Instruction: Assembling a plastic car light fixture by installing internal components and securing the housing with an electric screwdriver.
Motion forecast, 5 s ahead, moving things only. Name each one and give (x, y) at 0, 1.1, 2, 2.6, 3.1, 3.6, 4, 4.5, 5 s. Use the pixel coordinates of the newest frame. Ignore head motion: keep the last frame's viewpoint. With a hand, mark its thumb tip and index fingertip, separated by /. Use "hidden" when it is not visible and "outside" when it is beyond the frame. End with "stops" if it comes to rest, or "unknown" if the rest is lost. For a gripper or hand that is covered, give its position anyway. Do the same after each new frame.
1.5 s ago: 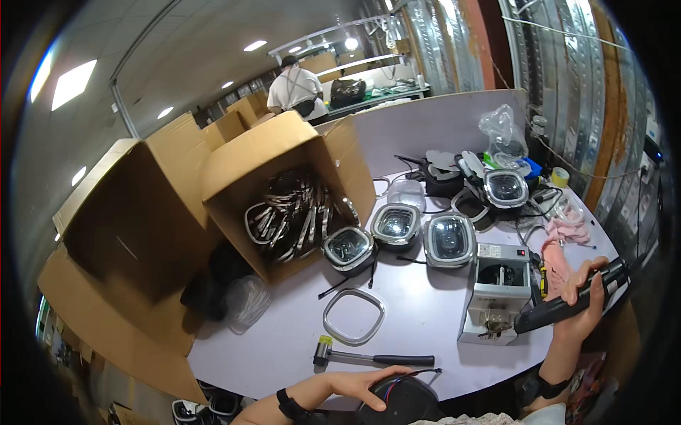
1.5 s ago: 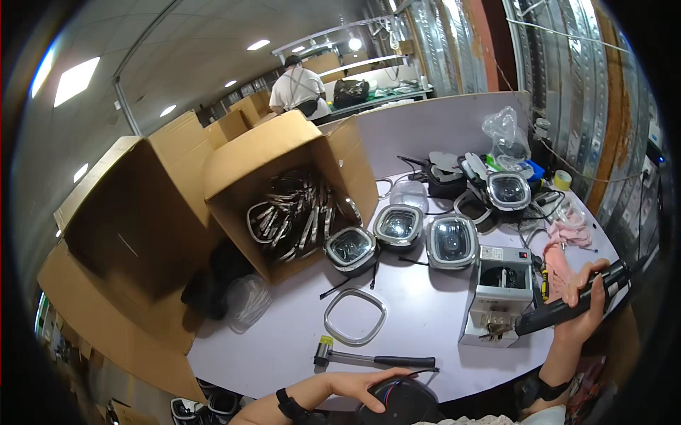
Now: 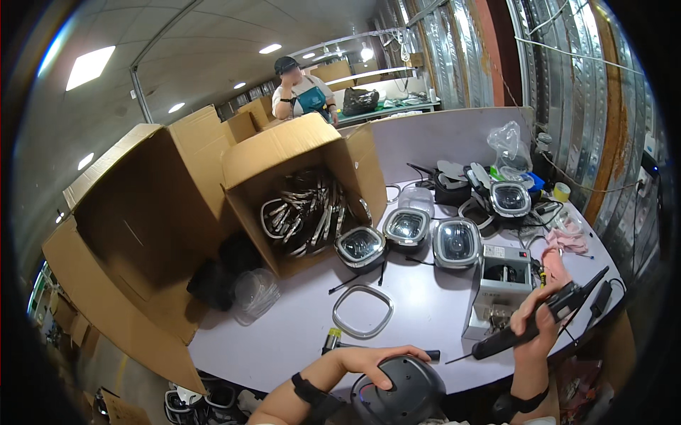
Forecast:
black plastic light housing: (399, 391) (417, 331) (417, 330) (416, 333) (417, 329) stops
black electric screwdriver: (535, 323) (503, 299) (502, 294) (512, 307) (513, 307) (511, 304) (509, 304) (504, 308) (505, 309)
left hand: (387, 387)/(426, 359) (402, 335)/(413, 314) (404, 332)/(414, 314) (401, 329)/(411, 319) (405, 330)/(414, 313) stops
right hand: (545, 309)/(545, 290) (478, 331)/(475, 306) (489, 316)/(477, 304) (492, 344)/(470, 337) (495, 346)/(471, 339) (496, 346)/(473, 337) (493, 346)/(474, 334) (488, 340)/(466, 332) (487, 340)/(465, 332)

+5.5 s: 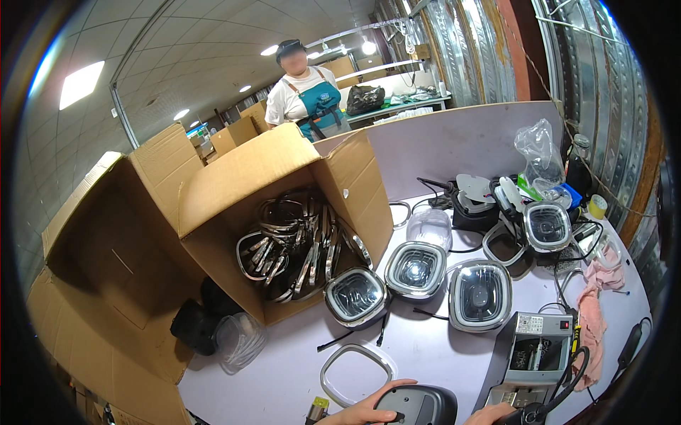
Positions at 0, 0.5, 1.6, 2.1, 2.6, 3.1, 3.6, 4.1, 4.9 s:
black plastic light housing: (417, 408) hidden (412, 421) outside outside outside outside outside (411, 415)
black electric screwdriver: (527, 416) (521, 413) (501, 421) (578, 418) hidden (565, 388) (573, 403) (586, 378) hidden

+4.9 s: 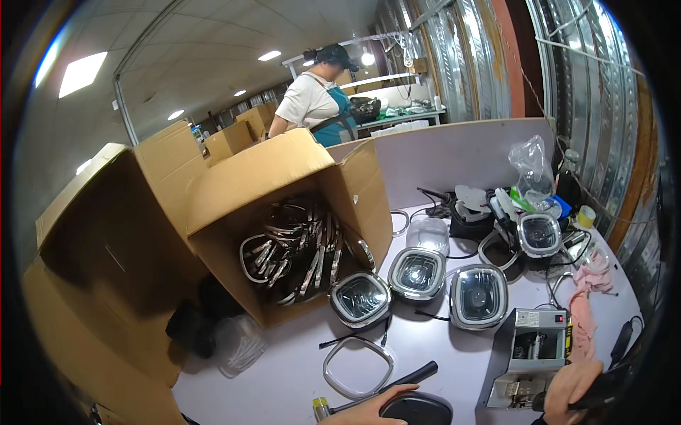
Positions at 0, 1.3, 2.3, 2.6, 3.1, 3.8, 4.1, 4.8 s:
black plastic light housing: (417, 411) (414, 405) (414, 407) (416, 408) (417, 400) (421, 396) (420, 396) (412, 418)
black electric screwdriver: (596, 390) (593, 370) (596, 378) (595, 379) (596, 372) (595, 373) (593, 377) (582, 371)
left hand: outside/(415, 388) outside/(413, 387) outside/(409, 385) outside/(406, 386) outside/(404, 385) outside/(408, 382) outside/(406, 383) (406, 413)/(409, 381)
right hand: (568, 423)/(568, 407) (573, 407)/(580, 369) (571, 416)/(575, 386) (567, 417)/(568, 396) (571, 411)/(574, 385) (578, 408)/(583, 380) (575, 412)/(580, 385) (537, 387)/(560, 355)

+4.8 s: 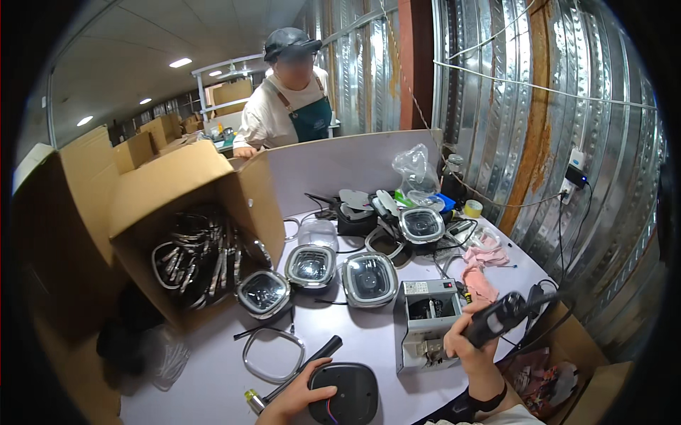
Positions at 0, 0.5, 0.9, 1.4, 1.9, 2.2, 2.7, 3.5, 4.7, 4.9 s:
black plastic light housing: (344, 394) (345, 393) (346, 405) outside outside outside (342, 422) outside outside outside
black electric screwdriver: (490, 322) (472, 307) (453, 306) (459, 295) (464, 299) (469, 299) (474, 309) (475, 301) (453, 325) (455, 335)
left hand: (335, 389)/(329, 362) (339, 387)/(334, 361) (338, 396)/(338, 373) (334, 423)/(344, 396) (331, 424)/(345, 396) (332, 423)/(346, 395) (330, 423)/(344, 398) (333, 424)/(347, 398) outside outside
right hand: (447, 342)/(461, 312) (447, 325)/(449, 297) (425, 331)/(428, 302) (428, 328)/(432, 298) (433, 319)/(446, 294) (439, 325)/(443, 297) (441, 324)/(454, 300) (441, 317)/(454, 291) (442, 306)/(449, 281) (442, 315)/(446, 288)

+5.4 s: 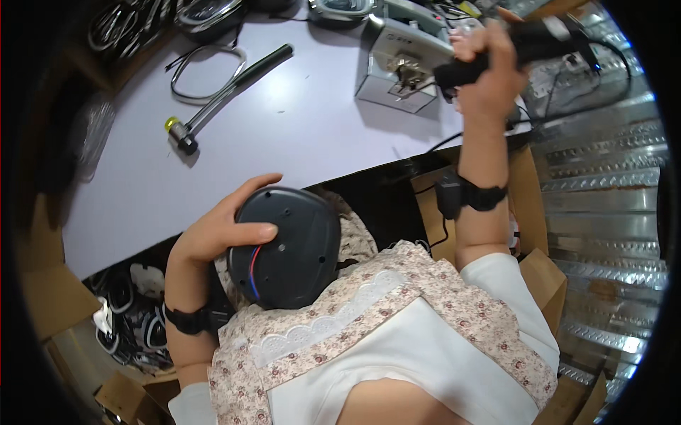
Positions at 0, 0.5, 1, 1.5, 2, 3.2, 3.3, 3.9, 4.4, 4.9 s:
black plastic light housing: (284, 248) (295, 242) (296, 238) (298, 242) (311, 252) (282, 237) (282, 230) (295, 228) (295, 251) (297, 246)
black electric screwdriver: (509, 51) (472, 149) (445, 152) (422, 206) (413, 201) (517, 37) (479, 13) (503, 42) (510, 55) (480, 201)
left hand: (275, 232)/(281, 183) (297, 225)/(289, 187) (302, 224)/(286, 181) (305, 228)/(287, 183) (313, 246)/(291, 203) (266, 231)/(278, 173) (271, 230)/(281, 176) (285, 224)/(293, 178) (289, 239)/(286, 191) (298, 237)/(287, 192)
right hand: (493, 32)/(494, 24) (567, 155)/(547, 101) (536, 156)/(499, 76) (503, 252)/(488, 140) (380, 214)/(388, 152) (468, 24)/(479, 4) (444, 11)/outside (461, 31)/(470, 20) (498, 37)/(492, 25) (583, 235)/(570, 150)

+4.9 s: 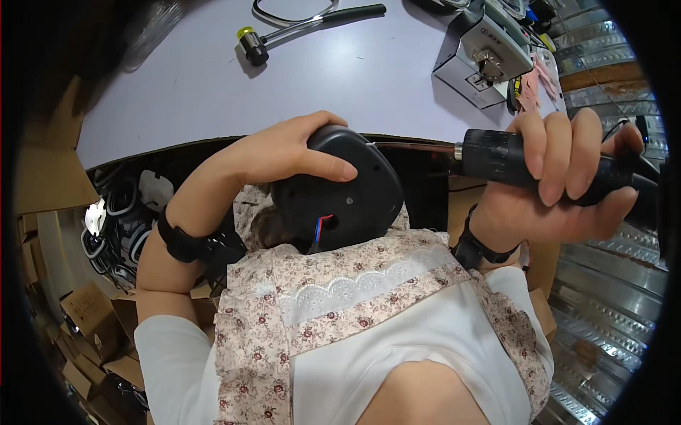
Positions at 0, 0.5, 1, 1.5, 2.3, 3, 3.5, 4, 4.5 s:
black plastic light housing: (338, 189) (321, 190) (326, 188) (331, 192) (335, 200) (346, 182) (331, 182) (317, 191) (330, 174)
black electric screwdriver: (559, 170) (555, 174) (535, 176) (499, 177) (491, 181) (595, 100) (569, 48) (598, 121) (556, 35)
left hand: (349, 176)/(343, 135) (326, 158)/(312, 135) (329, 171)/(317, 141) (332, 176)/(319, 146) (340, 191)/(324, 153) (342, 166)/(350, 116) (350, 167)/(351, 128) (325, 164)/(324, 138) (341, 149)/(343, 125)
right hand: (631, 223)/(630, 142) (620, 235)/(626, 154) (605, 255)/(618, 145) (548, 246)/(569, 126) (447, 199)/(463, 131) (581, 74)/(587, 65) (544, 25)/(554, 18) (609, 108)/(614, 95) (544, 18)/(549, 4)

